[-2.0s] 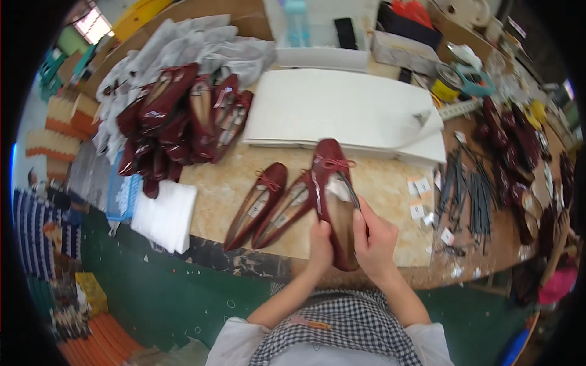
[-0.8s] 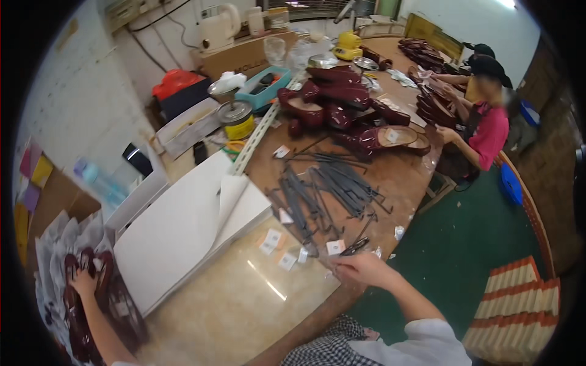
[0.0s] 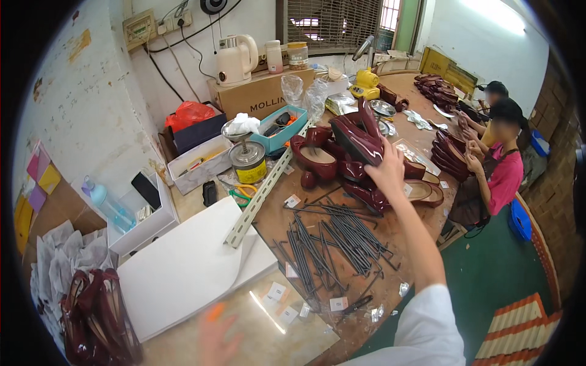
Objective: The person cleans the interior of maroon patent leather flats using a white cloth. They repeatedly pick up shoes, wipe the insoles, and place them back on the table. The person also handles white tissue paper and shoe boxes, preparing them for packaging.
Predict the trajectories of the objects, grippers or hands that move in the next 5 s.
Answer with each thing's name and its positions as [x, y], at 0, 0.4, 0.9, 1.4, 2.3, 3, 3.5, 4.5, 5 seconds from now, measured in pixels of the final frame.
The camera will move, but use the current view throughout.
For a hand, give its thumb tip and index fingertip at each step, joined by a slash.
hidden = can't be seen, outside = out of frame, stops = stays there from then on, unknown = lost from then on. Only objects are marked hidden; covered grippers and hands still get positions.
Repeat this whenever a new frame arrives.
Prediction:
maroon patent flat with bow: [350, 142] [221, 340] outside outside stops
maroon patent flat with bow: [359, 137] [226, 332] outside outside outside outside outside [219, 359] [218, 357]
maroon patent flat with bow: [370, 125] [243, 305] [221, 341] [247, 354] [245, 343] [265, 346] [245, 345] stops
white tissue paper sheet: [188, 270] [188, 270] [188, 270] [181, 265] [282, 330] [261, 319] hidden hidden [239, 334]
white tissue paper sheet: hidden hidden hidden hidden [167, 308] [167, 308] [222, 363] [218, 352] [214, 346]
left hand: [243, 337]/[235, 313] [259, 349]/[257, 328] outside [179, 278]/[167, 266] [293, 363]/[287, 359] [236, 311]/[220, 299] outside outside [180, 284]/[168, 272]
right hand: [370, 170]/[385, 139] [276, 360]/[274, 334] [252, 356]/[261, 354] [284, 362]/[272, 349] [280, 342]/[266, 328] [266, 327]/[258, 309] [276, 332]/[269, 316] [230, 341]/[215, 327] [255, 350]/[243, 338]

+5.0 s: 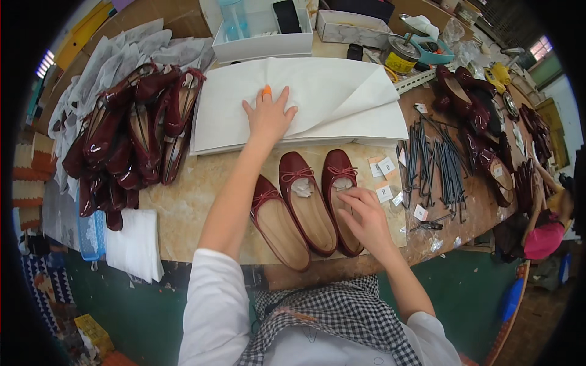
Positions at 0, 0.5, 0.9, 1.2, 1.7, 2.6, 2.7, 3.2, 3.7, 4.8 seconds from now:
maroon patent flat with bow: [277, 224] [277, 224] [270, 215] [269, 206] [272, 215] [274, 189] [271, 189] [269, 189] [271, 207] [236, 217]
maroon patent flat with bow: [307, 203] [307, 203] [307, 203] [307, 203] [307, 203] [307, 203] [307, 203] [307, 203] [307, 203] [282, 188]
white tissue paper sheet: [302, 188] [302, 188] [302, 188] [302, 188] [302, 188] [302, 188] [302, 188] [302, 188] [302, 188] [278, 170]
white tissue paper sheet: [293, 99] [343, 241] [296, 201] [283, 202] [261, 203] [270, 160] [267, 161] [268, 166] [274, 184] hidden
thin dark plastic stick: hidden hidden hidden hidden hidden [417, 147] [392, 140] [288, 190] [277, 215] [234, 223]
left hand: [293, 107]/[286, 90] [335, 240]/[336, 226] [302, 239]/[296, 230] [315, 261]/[307, 260] [299, 256]/[292, 251] [255, 205]/[277, 192] [250, 204]/[270, 189] [243, 211]/[265, 192] [255, 222]/[264, 212] [284, 215]/[273, 192]
right hand: [343, 211]/[343, 191] [330, 228]/[323, 204] [298, 214]/[288, 198] [268, 213]/[267, 207] [290, 194]/[285, 175] [428, 167]/[432, 161] [400, 180]/[404, 169] [314, 228]/[306, 207] [321, 227]/[315, 212] [327, 226]/[322, 207]

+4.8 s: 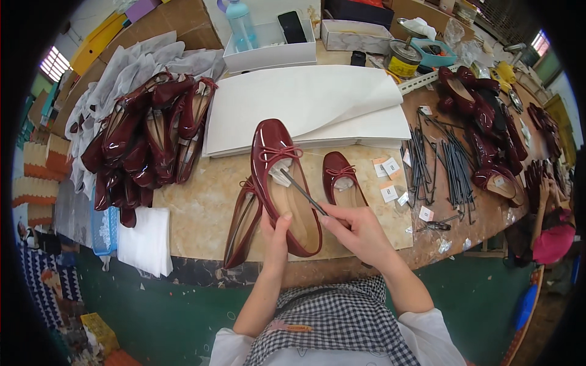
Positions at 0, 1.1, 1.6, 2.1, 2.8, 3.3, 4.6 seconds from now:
maroon patent flat with bow: [285, 188] [289, 210] [272, 213] stops
maroon patent flat with bow: [345, 194] [345, 194] [336, 211] [321, 218] [351, 218] [358, 224] [297, 215]
white tissue paper sheet: [343, 183] [343, 183] [336, 187] [321, 194] hidden hidden hidden
white tissue paper sheet: [281, 171] [296, 195] [284, 195] hidden hidden hidden hidden
thin dark plastic stick: [304, 193] hidden [270, 221] [270, 221] [270, 221] [270, 221] hidden
thin dark plastic stick: hidden [443, 170] [365, 199] [342, 211] [360, 216] [364, 226] hidden
white fabric shoe bag: hidden hidden hidden hidden [144, 241] [149, 241] [84, 243]
left hand: [287, 213]/[278, 193] [335, 220]/[312, 188] [322, 218]/[340, 214] [324, 236]/[312, 212] [149, 244]/[143, 241] [177, 249]/[167, 243] [75, 237]/[79, 237]
right hand: [326, 221]/[321, 203] [441, 180]/[446, 183] [381, 226]/[378, 214] [351, 232]/[349, 215] [362, 225]/[364, 215] [364, 243]/[367, 230] [88, 177]/[90, 162]

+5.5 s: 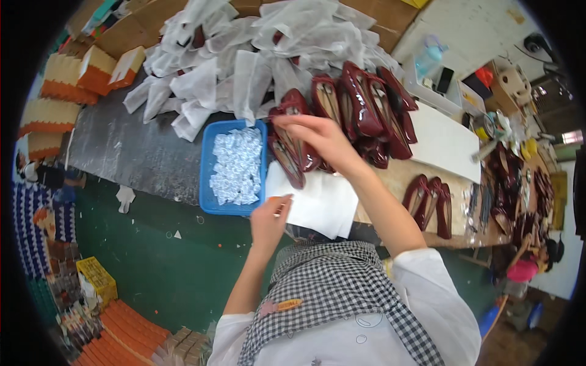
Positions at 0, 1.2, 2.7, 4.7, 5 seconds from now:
white fabric shoe bag: [309, 199] [284, 208] [225, 161] hidden hidden
left hand: [291, 203]/[292, 195] [266, 208]/[273, 211] [207, 133]/[208, 147] [338, 208]/[326, 211] [320, 202]/[316, 209]
right hand: [297, 128]/[287, 114] [287, 212]/[288, 210] [302, 129]/[307, 121] [338, 226]/[336, 216] [354, 224]/[354, 213]

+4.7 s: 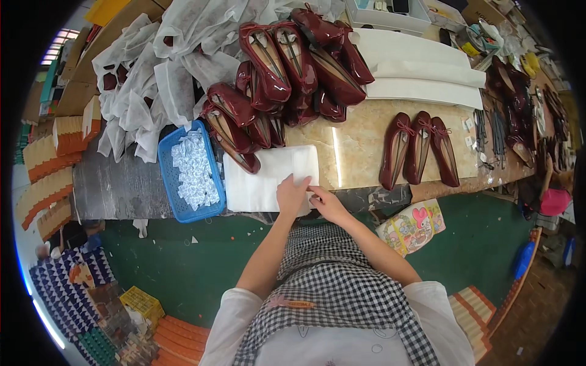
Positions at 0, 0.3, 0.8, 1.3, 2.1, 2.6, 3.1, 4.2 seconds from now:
bundle of white fabric shoe bags: [270, 179] [270, 182] [163, 213] [163, 185] [147, 187] [201, 168] [215, 171] [181, 148]
maroon patent flat with bow: [295, 57] [295, 57] [295, 57] [295, 57] [295, 57] [301, 51] [236, 86] hidden
white fabric shoe bag: hidden hidden hidden hidden hidden [236, 167] [228, 77] hidden
maroon patent flat with bow: [266, 62] [266, 62] [266, 62] [266, 62] [266, 62] [266, 62] [266, 62] [190, 44]
left hand: [308, 178]/[296, 184] [288, 176]/[288, 185] [158, 218]/[164, 217] [171, 175]/[169, 182] [163, 173]/[173, 177] [212, 156]/[209, 169] [236, 188]/[233, 201] [200, 168]/[200, 180]
right hand: [312, 198]/[308, 187] [329, 192]/[327, 180] [221, 208]/[217, 201] [257, 116]/[243, 97] [180, 176]/[188, 176] [320, 64]/[322, 48] [266, 121]/[257, 107] [223, 104]/[225, 81]

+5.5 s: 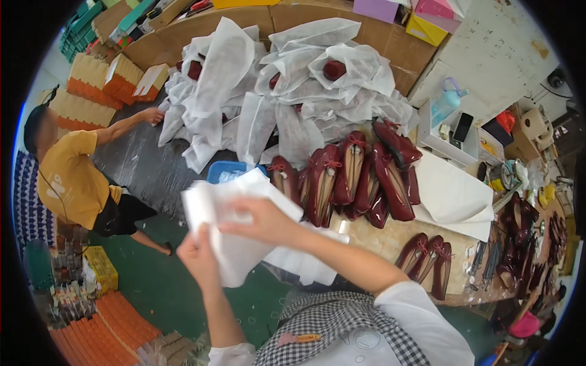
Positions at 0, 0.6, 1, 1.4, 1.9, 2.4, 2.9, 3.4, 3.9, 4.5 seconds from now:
bundle of white fabric shoe bags: [236, 224] [294, 220] [293, 219] [332, 214] [303, 231] [328, 234] [316, 231] [321, 237] [245, 237] [251, 229]
maroon patent flat with bow: [396, 142] [381, 142] [377, 147] [362, 234] [341, 125] stops
white fabric shoe bag: hidden [305, 220] [305, 217] [337, 214] [339, 126] stops
maroon patent flat with bow: [392, 181] [392, 181] [392, 181] [392, 181] [392, 181] [392, 181] [393, 189] [358, 274] hidden hidden
white fabric shoe bag: hidden hidden hidden hidden hidden [339, 238] [329, 244] [328, 243] [191, 66] hidden
maroon patent flat with bow: hidden hidden hidden [351, 169] [351, 169] [351, 169] [351, 169] [351, 169] [351, 169] [311, 262]
left hand: [207, 224]/[219, 232] [287, 203]/[281, 214] [289, 205]/[278, 217] [353, 250]/[341, 253] [297, 215]/[298, 222] [327, 221]/[326, 233] [311, 221]/[296, 232] [325, 256]/[315, 261] [222, 224]/[231, 228] [266, 231]/[256, 239]
right hand: [229, 220]/[236, 200] [395, 166]/[397, 151] [391, 181]/[391, 163] [357, 245]/[359, 227] [390, 220]/[391, 213] [344, 233]/[344, 229] [399, 221]/[406, 210] [352, 268]/[349, 257] [263, 231]/[265, 228] [346, 279]/[339, 253]

